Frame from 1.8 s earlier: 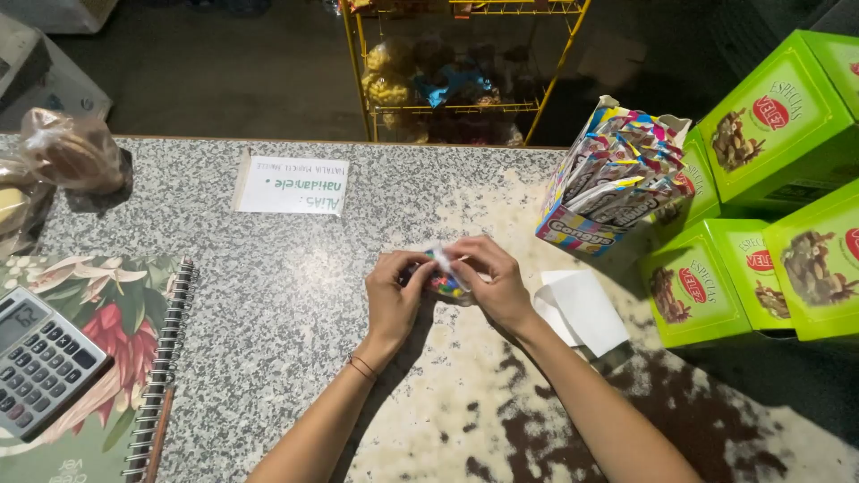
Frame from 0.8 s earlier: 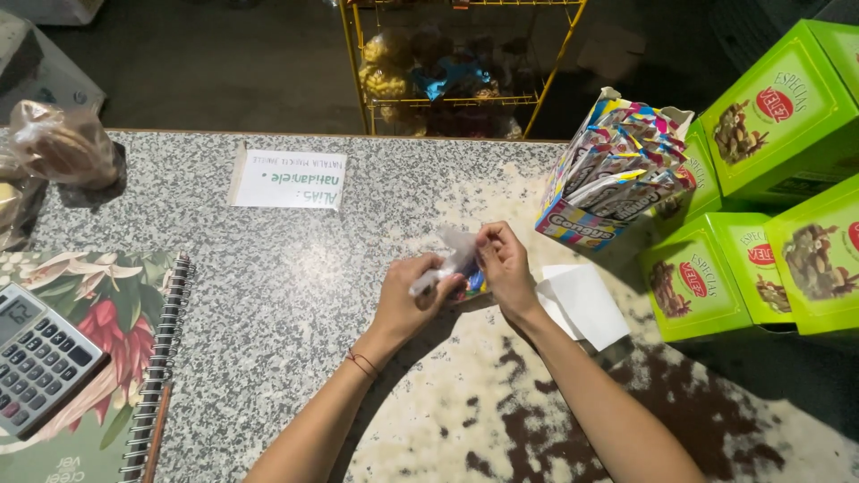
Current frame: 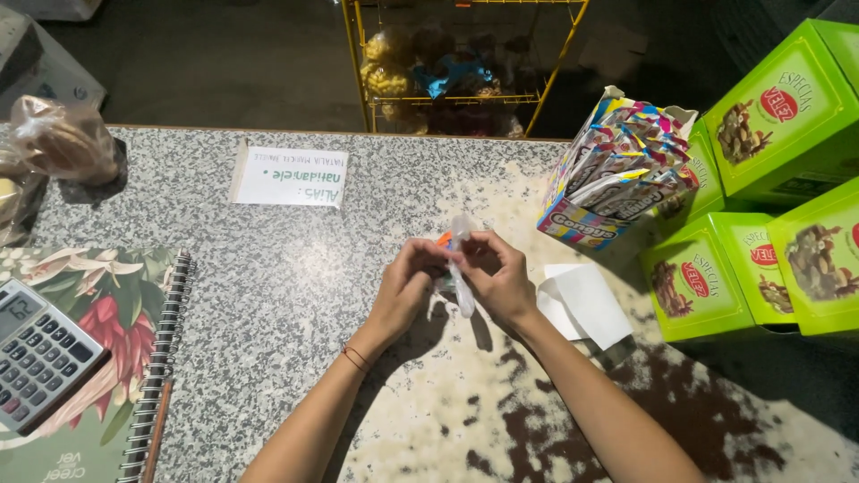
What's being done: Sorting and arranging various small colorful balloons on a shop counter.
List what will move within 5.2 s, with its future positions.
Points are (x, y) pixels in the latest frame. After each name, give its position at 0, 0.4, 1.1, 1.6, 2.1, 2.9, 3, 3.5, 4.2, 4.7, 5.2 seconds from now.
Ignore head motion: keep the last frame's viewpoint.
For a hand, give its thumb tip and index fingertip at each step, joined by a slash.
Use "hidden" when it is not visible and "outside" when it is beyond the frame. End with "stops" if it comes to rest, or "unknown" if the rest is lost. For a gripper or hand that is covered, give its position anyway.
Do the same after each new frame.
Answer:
small clear plastic bag: (458, 268) (454, 272) (455, 272) (460, 262) (432, 257) (460, 298) (461, 299) (462, 311) (466, 318) (466, 376) (456, 367)
bunch of small colorful balloons: (447, 264) (450, 264) (449, 267) (457, 259) (439, 259) (462, 303) (462, 303) (465, 313) (478, 290) (464, 268) (443, 288)
left hand: (433, 281)/(449, 255) (452, 271)/(448, 266) (447, 266)/(443, 264) (423, 252)/(419, 253) (392, 235)/(393, 236) (453, 267)/(443, 248) (455, 268)/(450, 253) (451, 267)/(456, 257) (441, 268)/(457, 260) (446, 310)/(467, 308) (454, 301)/(447, 286)
right hand: (448, 256)/(456, 246) (461, 260)/(454, 255) (448, 267)/(451, 258) (488, 227)/(484, 228) (471, 240)/(479, 231) (469, 325)/(454, 293) (470, 316)/(455, 292) (482, 321)/(462, 311) (502, 288)/(481, 276) (487, 277)/(462, 260) (460, 296)/(439, 272)

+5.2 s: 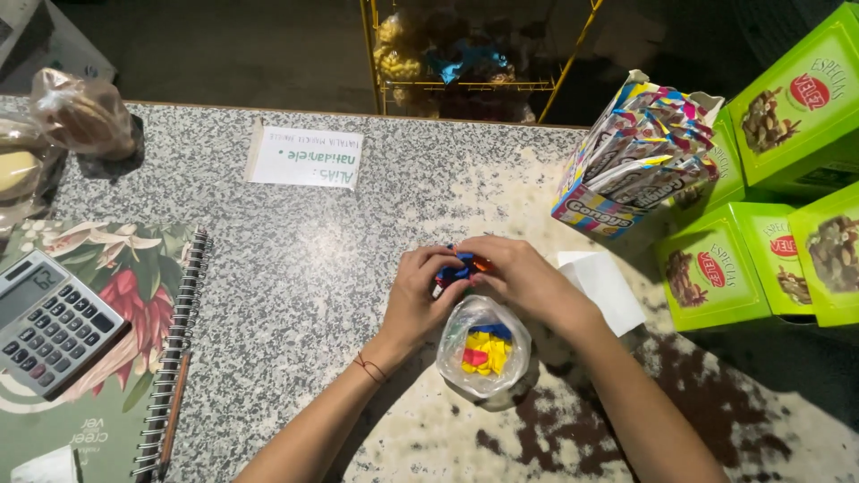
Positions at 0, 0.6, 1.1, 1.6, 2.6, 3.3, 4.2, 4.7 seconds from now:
small clear plastic bag: (483, 347) (483, 347) (483, 347) (483, 347) (498, 336) stops
left hand: (466, 284)/(459, 268) (419, 262)/(430, 249) (420, 265)/(433, 258) (424, 268)/(437, 260) (489, 349)/(483, 312) (463, 324)/(476, 308) (461, 322)/(472, 316) (462, 324)/(476, 322)
right hand: (474, 278)/(453, 254) (482, 334)/(479, 330) (491, 349)/(459, 330) (469, 343)/(454, 334) (539, 256)/(525, 242) (505, 312)/(485, 300) (500, 322)/(486, 317) (501, 276)/(481, 265)

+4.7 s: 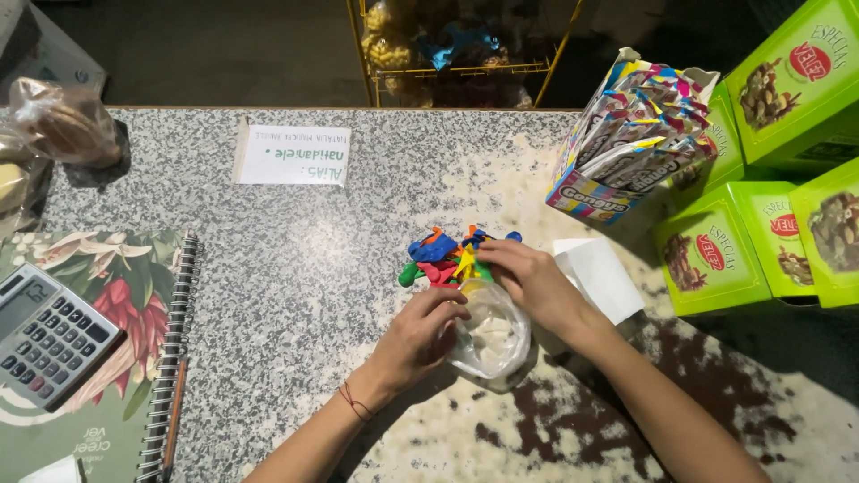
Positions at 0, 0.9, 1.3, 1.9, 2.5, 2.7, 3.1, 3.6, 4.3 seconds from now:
small clear plastic bag: (487, 333) (473, 328) (486, 333) (493, 334) (592, 254) (626, 251) (634, 274) (653, 276) (653, 276)
bunch of small colorful balloons: (454, 258) (454, 258) (454, 258) (454, 258) (454, 258) (467, 265) (481, 259) (471, 298) (480, 322)
left hand: (456, 319)/(470, 316) (449, 316)/(460, 311) (451, 324)/(460, 318) (452, 327)/(461, 319) (460, 309)/(455, 289) (496, 312)/(496, 265) (493, 291)/(505, 235) (502, 346)/(517, 315) (457, 295)/(473, 268)
right hand: (495, 269)/(475, 258) (467, 331)/(467, 327) (488, 268)/(486, 266) (493, 295)/(485, 280) (612, 235)/(618, 189) (652, 226)/(677, 201) (644, 236)/(644, 210) (496, 274)/(486, 258) (502, 244)/(505, 229)

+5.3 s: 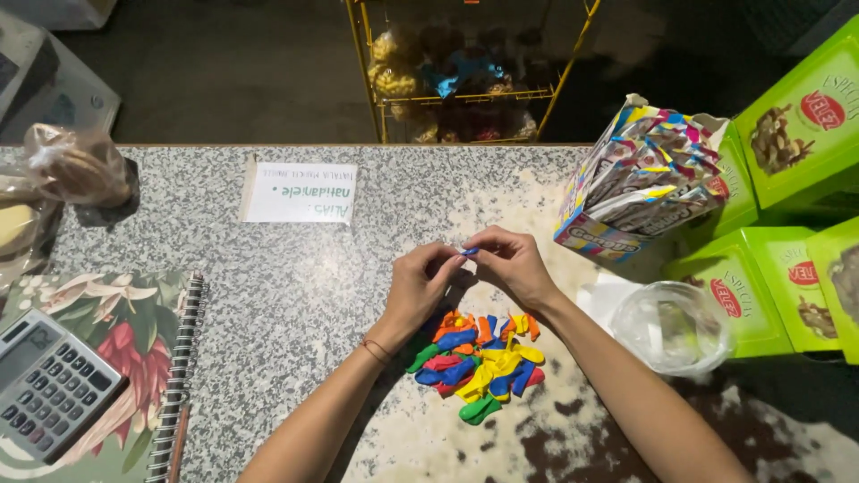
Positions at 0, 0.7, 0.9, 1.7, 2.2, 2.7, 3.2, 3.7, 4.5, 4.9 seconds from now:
small blue balloon: (470, 251) (481, 245) (466, 248) (448, 259) (470, 242) (455, 263) (460, 250) (463, 253) (493, 237) (509, 223)
left hand: (469, 258)/(466, 254) (464, 263)/(455, 280) (456, 257)/(453, 272) (451, 260)/(449, 259) (475, 267)/(467, 251) (461, 257)/(460, 256) (476, 270)/(463, 272) (457, 259)/(451, 280) (466, 262)/(458, 279) (455, 249)/(451, 269)
right hand: (462, 253)/(462, 243) (502, 217)/(498, 223) (478, 232)/(479, 238) (454, 263)/(448, 250) (468, 243)/(469, 240) (456, 258)/(457, 244) (462, 251)/(463, 247) (467, 240)/(467, 242) (493, 235)/(496, 227) (514, 222)/(513, 201)

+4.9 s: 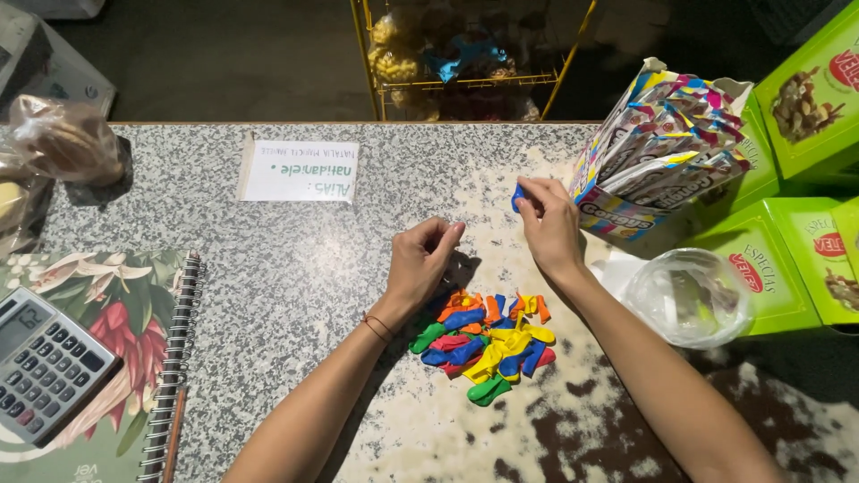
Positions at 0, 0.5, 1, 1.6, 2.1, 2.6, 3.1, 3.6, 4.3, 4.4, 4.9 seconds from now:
small blue balloon: hidden hidden (470, 237) (478, 229) (483, 225) (475, 224) (469, 220) (474, 219) (480, 222) (485, 220) (508, 201)
left hand: (462, 226)/(457, 247) (450, 216)/(451, 238) (481, 241)/(482, 234) (472, 238)/(465, 215) (479, 246)/(469, 227) (462, 231)/(462, 223) (466, 235)/(465, 231) (458, 230)/(463, 232) (472, 240)/(473, 239) (474, 238)/(474, 236) (459, 225)/(463, 220)
right hand: (522, 200)/(520, 178) (452, 287)/(453, 273) (483, 233)/(482, 227) (464, 230)/(469, 231) (484, 214)/(486, 213) (452, 237)/(460, 229) (458, 230)/(461, 224) (481, 222)/(482, 219) (473, 224)/(483, 217) (477, 221)/(492, 214) (503, 195)/(512, 174)

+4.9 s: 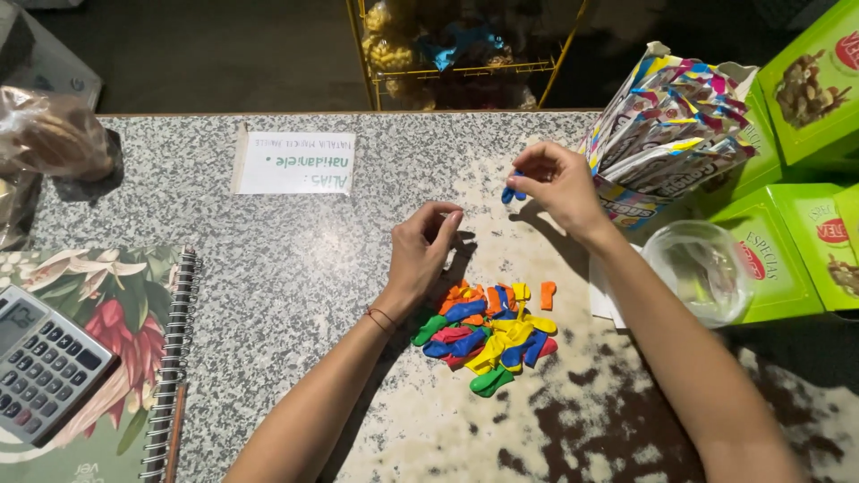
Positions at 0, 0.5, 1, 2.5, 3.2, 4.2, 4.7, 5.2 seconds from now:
small orange balloon: (548, 295) (548, 295) (548, 295) (472, 219) (471, 220) (480, 212) (476, 215) (472, 219)
left hand: (459, 216)/(463, 210) (456, 214)/(461, 214) (456, 214)/(460, 214) (472, 229)/(469, 230) (480, 232)/(471, 229) (466, 224)/(467, 235) (472, 225)/(473, 226) (460, 222)/(463, 229)
right hand: (503, 185)/(512, 162) (499, 183)/(498, 164) (520, 245)/(519, 239) (478, 217)/(482, 208) (479, 214)/(486, 204) (497, 199)/(516, 210) (469, 217)/(472, 216) (472, 225)/(472, 223)

